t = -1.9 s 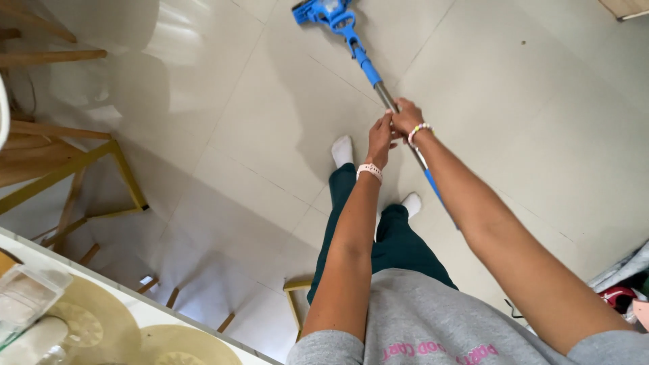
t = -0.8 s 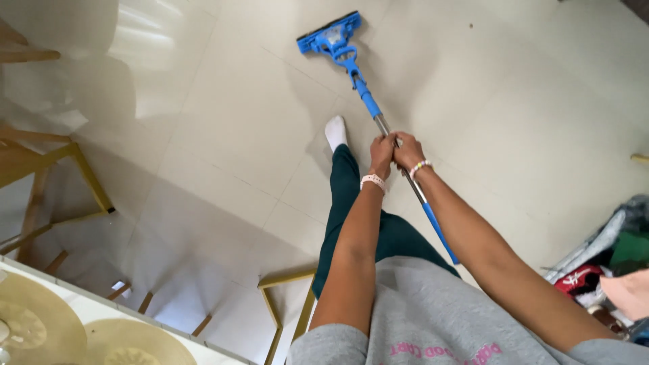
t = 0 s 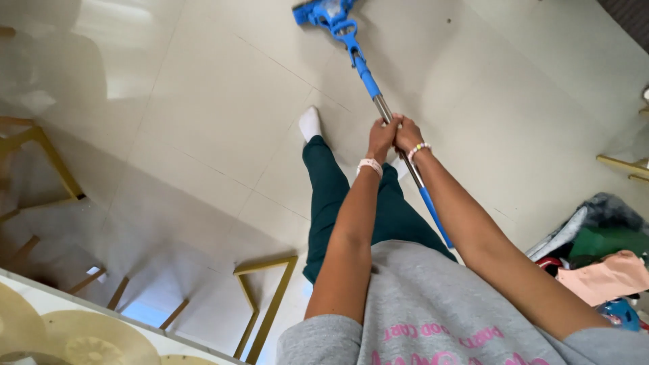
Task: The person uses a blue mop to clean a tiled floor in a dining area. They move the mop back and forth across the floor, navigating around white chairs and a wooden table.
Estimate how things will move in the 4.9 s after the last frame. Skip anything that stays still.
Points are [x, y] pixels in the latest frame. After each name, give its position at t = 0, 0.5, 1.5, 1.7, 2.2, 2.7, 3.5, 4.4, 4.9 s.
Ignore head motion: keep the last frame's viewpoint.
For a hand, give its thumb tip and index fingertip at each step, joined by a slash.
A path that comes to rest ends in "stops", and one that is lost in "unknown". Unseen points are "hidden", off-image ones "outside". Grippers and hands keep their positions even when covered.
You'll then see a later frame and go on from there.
blue mop with metal handle: [376, 96] [440, 173] [454, 6] [481, 61] [528, 146] [553, 29] [492, 132] [384, 125] [338, 135]
left hand: [402, 118]/[390, 122] [466, 190]/[451, 189] [487, 29]/[461, 44] [510, 84]/[482, 89] [532, 165]/[520, 170] [565, 54]/[541, 57] [499, 151]/[496, 156] [409, 137]/[395, 140] [362, 151]/[352, 148]
right hand: [390, 121]/[390, 119] [462, 211]/[459, 196] [459, 57]/[458, 53] [489, 107]/[488, 101] [563, 180]/[559, 171] [576, 61]/[567, 55] [510, 169]/[510, 151] [393, 170]/[394, 153] [345, 181]/[349, 169]

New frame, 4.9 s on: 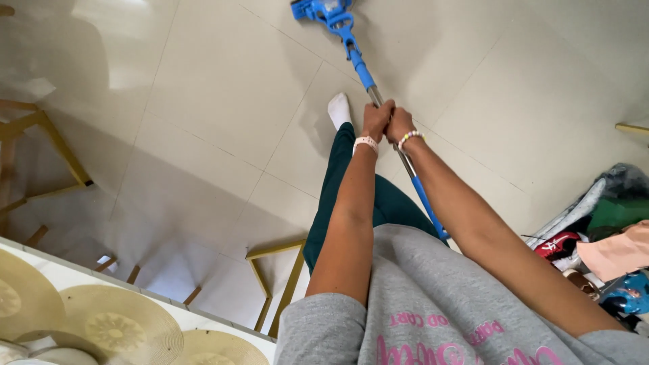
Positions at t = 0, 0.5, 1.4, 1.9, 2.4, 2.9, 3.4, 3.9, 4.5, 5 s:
blue mop with metal handle: [370, 87] [351, 181] [193, 31] [225, 120] [153, 13] outside outside outside outside outside
left hand: [395, 104]/[381, 105] [377, 194]/[372, 197] [215, 53]/[224, 64] [258, 132]/[265, 141] [187, 29]/[203, 52] outside outside/[194, 5] [212, 9]/[226, 30] outside outside
right hand: [380, 133]/[382, 122] [365, 222]/[368, 208] [205, 58]/[210, 57] [221, 139]/[224, 131] [153, 28]/[157, 22] unknown

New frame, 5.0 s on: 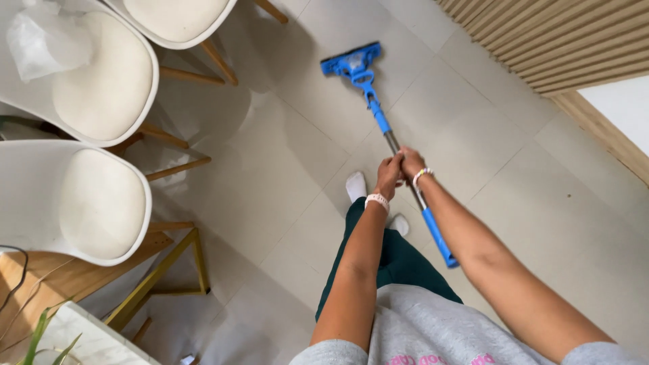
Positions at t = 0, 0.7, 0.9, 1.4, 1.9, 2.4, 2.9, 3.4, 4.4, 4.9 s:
blue mop with metal handle: [387, 132] [427, 220] [414, 200] [319, 84] [319, 101] [361, 203] [321, 185] [245, 107] [366, 195] [349, 88]
left hand: [403, 136]/[395, 145] [463, 228]/[445, 221] [454, 202]/[438, 197] [346, 81]/[339, 93] [344, 109]/[337, 117] [382, 206]/[379, 210] [344, 187]/[343, 188] [256, 117]/[261, 121] [390, 199]/[378, 201] [371, 111]/[363, 122]
right hand: [398, 155]/[394, 153] [440, 245]/[438, 232] [429, 223]/[424, 216] [340, 89]/[338, 106] [326, 102]/[325, 114] [379, 215]/[377, 215] [327, 199]/[329, 196] [253, 129]/[260, 130] [374, 226]/[381, 216] [364, 105]/[363, 109]

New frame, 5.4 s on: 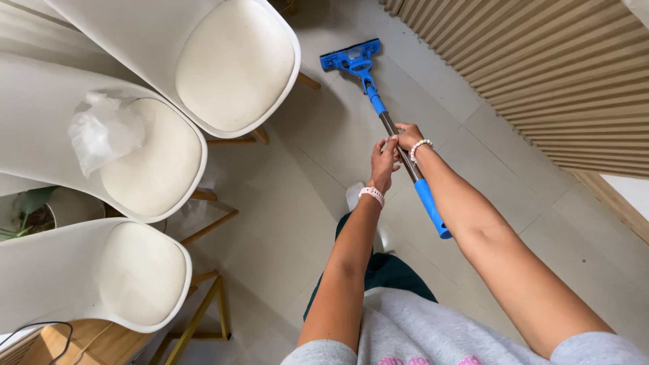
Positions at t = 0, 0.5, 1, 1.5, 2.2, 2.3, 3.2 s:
blue mop with metal handle: [382, 114] [415, 195] [442, 238] [392, 117] [368, 94] [375, 117] [393, 289]
left hand: [396, 158]/[389, 167] [426, 214]/[420, 219] [470, 250]/[454, 252] [417, 127]/[407, 133] [381, 122]/[383, 129] [385, 146]/[388, 150] [396, 283]/[399, 287]
right hand: [389, 140]/[390, 126] [431, 228]/[428, 212] [460, 280]/[455, 256] [411, 153]/[408, 137] [377, 119]/[384, 107] [380, 142]/[386, 131] [402, 325]/[394, 319]

